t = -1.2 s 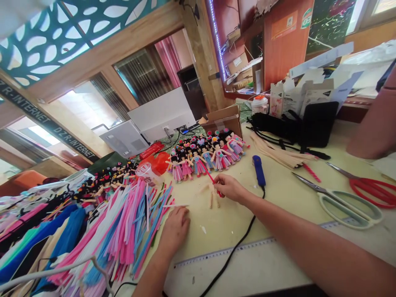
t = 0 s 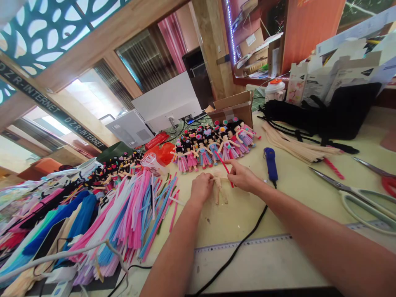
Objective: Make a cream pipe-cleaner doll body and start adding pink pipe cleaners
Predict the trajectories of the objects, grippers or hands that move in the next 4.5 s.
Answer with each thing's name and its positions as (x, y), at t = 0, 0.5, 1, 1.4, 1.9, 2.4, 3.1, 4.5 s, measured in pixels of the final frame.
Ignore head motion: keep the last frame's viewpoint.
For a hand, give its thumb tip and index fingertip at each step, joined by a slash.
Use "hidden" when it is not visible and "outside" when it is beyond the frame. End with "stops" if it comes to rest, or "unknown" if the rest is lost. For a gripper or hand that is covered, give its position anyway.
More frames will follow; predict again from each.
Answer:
short red pipe cleaner: (226, 168) (227, 178) (229, 190) (231, 192) (231, 194) stops
cream pipe-cleaner doll body: (218, 182) (205, 187) stops
blue hot glue gun: (271, 163) (271, 163) (271, 163) (271, 163) (271, 163) (271, 161) (271, 151) (255, 168)
left hand: (211, 180)/(212, 180) (199, 186)/(200, 188) (200, 186)/(202, 188) (199, 186)/(200, 190) (197, 181)/(198, 178) (231, 256)/(229, 252) (265, 243)/(263, 242) (242, 210)/(234, 192)
right hand: (230, 177)/(223, 164) (231, 184)/(222, 172) (235, 196)/(222, 181) (237, 198)/(223, 181) (230, 191)/(224, 185) (263, 170)/(273, 174) (265, 163)/(266, 160) (242, 178)/(240, 174)

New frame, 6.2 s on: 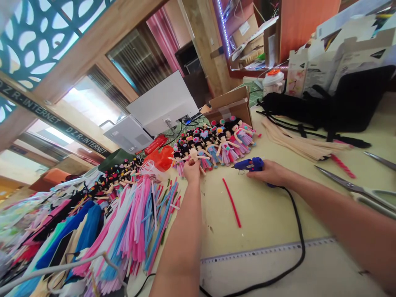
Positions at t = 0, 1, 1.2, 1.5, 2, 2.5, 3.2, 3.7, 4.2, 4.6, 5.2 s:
cream pipe-cleaner doll body: (196, 162) (197, 161) (188, 165) (189, 164) (198, 159) (205, 164) (234, 179) (234, 180) (235, 180) (233, 183) (234, 185)
blue hot glue gun: (253, 166) (252, 166) (252, 166) (252, 166) (251, 165) (263, 157) (267, 161) stops
left hand: (199, 159)/(196, 161) (200, 164)/(197, 165) (194, 168)/(194, 169) (195, 169)/(195, 169) (204, 162)/(203, 165) (209, 172)/(208, 168) (241, 185)/(237, 179) (240, 184)/(234, 177) (234, 186)/(229, 185) (237, 186)/(229, 179) (237, 184)/(231, 182)
right hand: (247, 174)/(253, 176) (246, 175)/(253, 177) (246, 175)/(252, 178) (247, 175)/(252, 178) (246, 174)/(249, 175) (254, 162)/(261, 156) (236, 176)/(239, 184) (234, 179)/(239, 182) (243, 178)/(235, 172) (239, 188)/(233, 180) (236, 187)/(236, 183)

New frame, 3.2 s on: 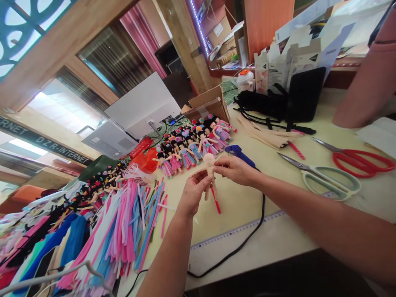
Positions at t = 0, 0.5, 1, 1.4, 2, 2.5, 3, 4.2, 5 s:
cream pipe-cleaner doll body: (210, 172) (210, 173) (210, 173) (208, 176) (210, 178) (212, 179) (212, 177) (207, 175) (179, 159)
left hand: (214, 176)/(213, 172) (214, 176)/(211, 171) (209, 178)/(206, 179) (211, 178)/(206, 173) (211, 176)/(208, 176) (210, 178)/(211, 179) (215, 178)/(213, 178) (212, 180)/(208, 176) (185, 162)/(182, 162)
right hand: (212, 170)/(215, 176) (209, 172)/(215, 174) (214, 170)/(209, 166) (212, 180)/(209, 174) (210, 179)/(212, 175) (212, 180)/(212, 173) (215, 178)/(213, 173) (210, 175)/(213, 176) (214, 177)/(212, 177)

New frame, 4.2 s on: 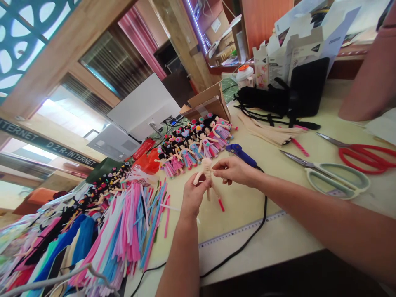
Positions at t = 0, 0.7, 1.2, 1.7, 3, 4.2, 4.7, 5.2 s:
cream pipe-cleaner doll body: (208, 175) (180, 159) (182, 160) (182, 160) (180, 160) (180, 160) (176, 162) (171, 165)
blue hot glue gun: (239, 153) (239, 153) (239, 153) (239, 153) (239, 152) (231, 159) (245, 150) (246, 150)
left hand: (212, 180)/(209, 176) (187, 162)/(183, 163) (179, 165)/(173, 166) (186, 163)/(187, 170) (147, 206)/(147, 204) (169, 199)/(172, 197) unknown

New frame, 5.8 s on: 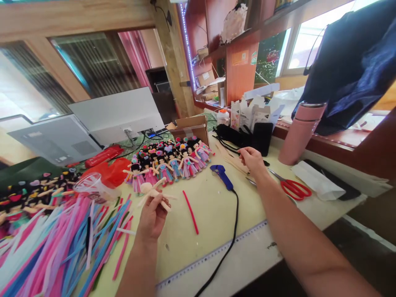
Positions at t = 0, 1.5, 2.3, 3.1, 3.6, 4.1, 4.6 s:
cream pipe-cleaner doll body: (155, 194) (155, 193) (158, 193) (153, 193) (157, 192) (159, 191) (163, 191)
blue hot glue gun: (222, 174) (222, 174) (222, 174) (222, 174) (222, 173) (203, 170) (204, 179)
long cream pipe cleaner: hidden hidden (249, 141) (191, 235) (184, 254) stops
left hand: (165, 192)/(161, 191) (162, 192)/(161, 192) (161, 191)/(162, 191) (157, 192)/(159, 191) (162, 193)/(163, 192) (164, 195)/(161, 191) (156, 200)/(166, 188)
right hand: (242, 151)/(239, 153) (237, 158)/(232, 157) (244, 140)/(240, 140) (194, 224)/(188, 215) (220, 181)/(224, 177) (198, 180)/(199, 175) (196, 189)/(200, 186)

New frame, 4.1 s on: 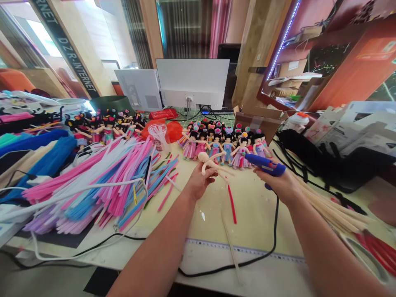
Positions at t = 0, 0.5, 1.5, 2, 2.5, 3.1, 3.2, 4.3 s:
cream pipe-cleaner doll body: (210, 163) (219, 165) (218, 176) stops
blue hot glue gun: (269, 167) (270, 175) (254, 185) (252, 185) (251, 185) (251, 185) (251, 185) (260, 181)
left hand: (220, 169)/(214, 164) (219, 170)/(223, 165) (225, 174)/(221, 177) (225, 175)/(220, 176) (224, 175)/(220, 176) (224, 176)/(220, 176) (224, 176)/(220, 175) (225, 172)/(221, 175)
right hand: (255, 173)/(256, 169) (254, 181)/(254, 180) (243, 194)/(250, 195) (240, 195)/(252, 196) (239, 194)/(254, 196) (239, 194)/(255, 196) (239, 194)/(255, 196) (245, 190)/(250, 190)

